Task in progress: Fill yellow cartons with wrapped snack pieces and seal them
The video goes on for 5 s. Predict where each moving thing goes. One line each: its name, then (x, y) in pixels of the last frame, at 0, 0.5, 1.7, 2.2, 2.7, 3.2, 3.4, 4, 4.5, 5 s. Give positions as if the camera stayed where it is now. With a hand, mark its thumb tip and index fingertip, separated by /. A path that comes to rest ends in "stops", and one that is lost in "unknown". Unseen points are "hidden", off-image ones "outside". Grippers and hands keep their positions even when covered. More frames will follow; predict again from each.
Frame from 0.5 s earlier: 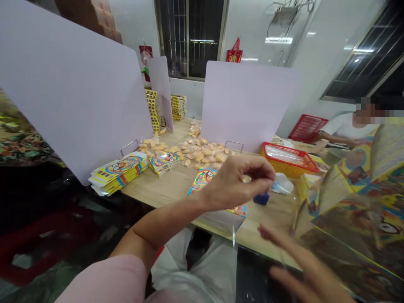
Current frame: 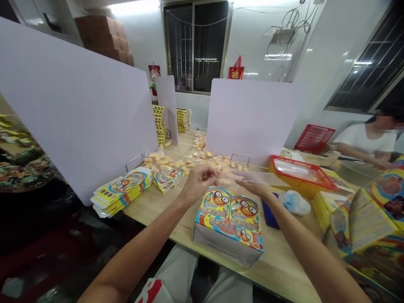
clear plastic bag: (243, 178) (232, 184) (227, 173) (232, 215) (230, 227) (229, 219) (230, 221) (230, 223) (231, 218) (229, 212)
left hand: (219, 178)/(218, 179) (209, 198)/(209, 200) (209, 210)/(215, 212) (205, 211)/(206, 212) (204, 218)/(198, 212) (202, 223)/(198, 228) (202, 220)/(195, 226) (201, 215)/(197, 220) (203, 211)/(197, 217) (204, 209)/(197, 216)
right hand: (236, 182)/(232, 175) (253, 194)/(252, 198) (249, 183)/(255, 189) (266, 230)/(266, 226) (260, 233)/(261, 233) (261, 238)/(263, 240) (262, 237)/(266, 244) (260, 236)/(262, 237) (260, 232)/(263, 234) (259, 228)/(265, 229)

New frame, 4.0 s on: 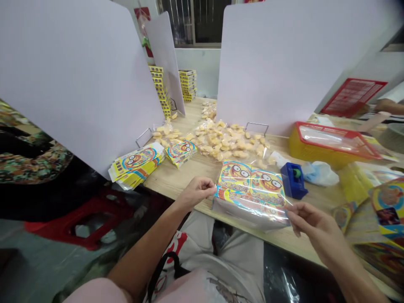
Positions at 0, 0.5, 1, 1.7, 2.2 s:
clear plastic bag: (251, 198) (251, 192) (249, 186) (250, 189) (250, 195)
right hand: (287, 211)/(286, 210) (285, 206)/(286, 207) (285, 203)/(290, 203) (286, 203)/(291, 204) (284, 208)/(290, 208)

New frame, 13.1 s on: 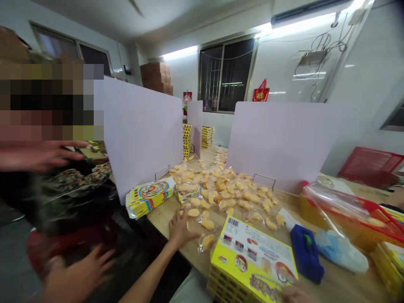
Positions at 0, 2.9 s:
left hand: (198, 232)/(185, 207) (212, 220)/(228, 213)

